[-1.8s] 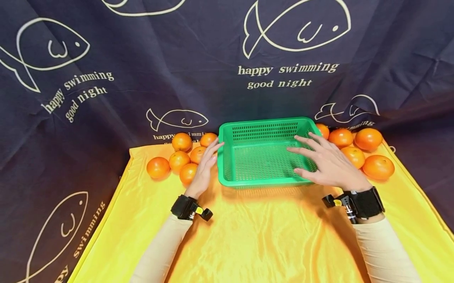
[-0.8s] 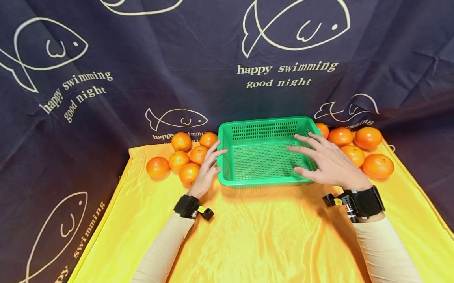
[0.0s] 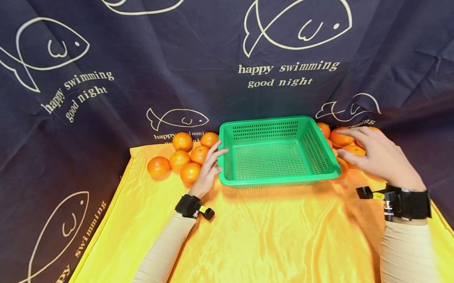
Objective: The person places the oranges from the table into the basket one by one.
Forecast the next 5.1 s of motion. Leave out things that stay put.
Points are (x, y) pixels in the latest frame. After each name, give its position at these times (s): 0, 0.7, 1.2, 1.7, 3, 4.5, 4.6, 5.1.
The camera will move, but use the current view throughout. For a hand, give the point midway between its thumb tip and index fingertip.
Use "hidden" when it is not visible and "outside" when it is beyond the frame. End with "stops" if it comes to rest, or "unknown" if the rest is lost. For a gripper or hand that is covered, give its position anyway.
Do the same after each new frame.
orange: (339, 168) (339, 168) (339, 168) (340, 165) (355, 154) (321, 121) (317, 120) (302, 119)
right hand: (337, 143) (341, 160) (329, 169) (327, 166) (350, 156) (320, 123) (316, 120) (301, 120)

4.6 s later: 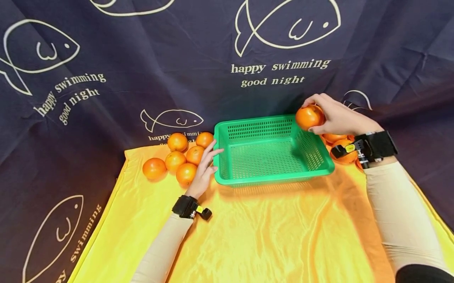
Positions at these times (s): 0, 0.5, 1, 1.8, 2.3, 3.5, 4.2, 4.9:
orange: (309, 118) (295, 117) (288, 126) (287, 139) stops
right hand: (308, 118) (294, 118) (286, 127) (284, 139) (283, 140) (284, 129) (296, 123) (325, 125)

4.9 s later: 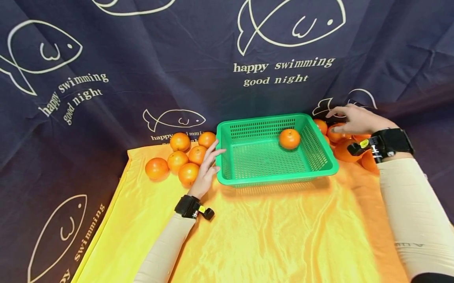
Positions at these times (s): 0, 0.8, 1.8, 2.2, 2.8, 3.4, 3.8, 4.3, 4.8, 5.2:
orange: (347, 151) (347, 151) (347, 151) (346, 150) (346, 151) (347, 149) (351, 141) (351, 131) (343, 129) (336, 127)
right hand: (329, 124) (343, 134) (340, 147) (340, 149) (339, 150) (341, 149) (344, 141) (344, 132) (336, 130) (327, 128)

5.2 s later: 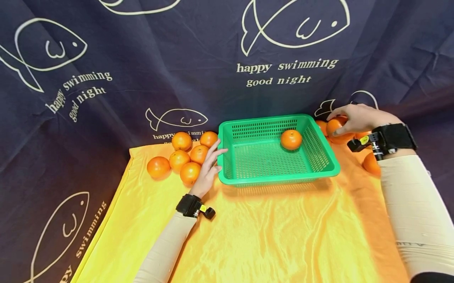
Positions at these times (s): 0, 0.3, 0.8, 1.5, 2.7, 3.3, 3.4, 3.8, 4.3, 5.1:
orange: (338, 128) (331, 126) (318, 124) (288, 129) (264, 133) (264, 138) (263, 138) stops
right hand: (330, 129) (323, 125) (310, 124) (281, 130) (257, 135) (256, 139) stops

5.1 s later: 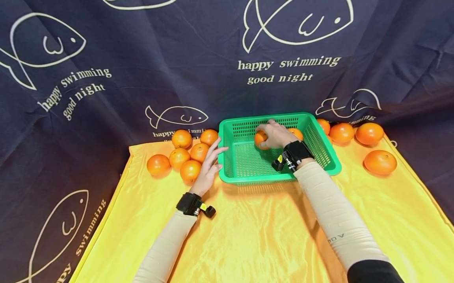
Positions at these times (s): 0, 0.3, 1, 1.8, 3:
right hand: (256, 138) (256, 135) (262, 127) (278, 125) (319, 126)

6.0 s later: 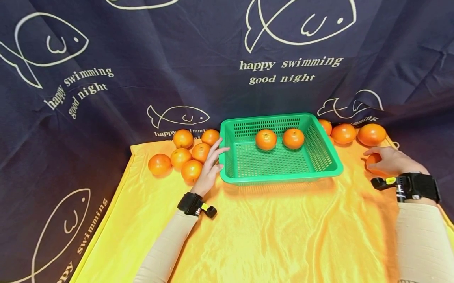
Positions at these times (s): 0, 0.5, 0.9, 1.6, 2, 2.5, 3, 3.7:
orange: (379, 163) (378, 163) (378, 164) (379, 158) (381, 152) (381, 144) (371, 142) (351, 137)
right hand: (367, 164) (365, 167) (366, 167) (367, 161) (369, 152) (367, 145) (357, 143) (338, 138)

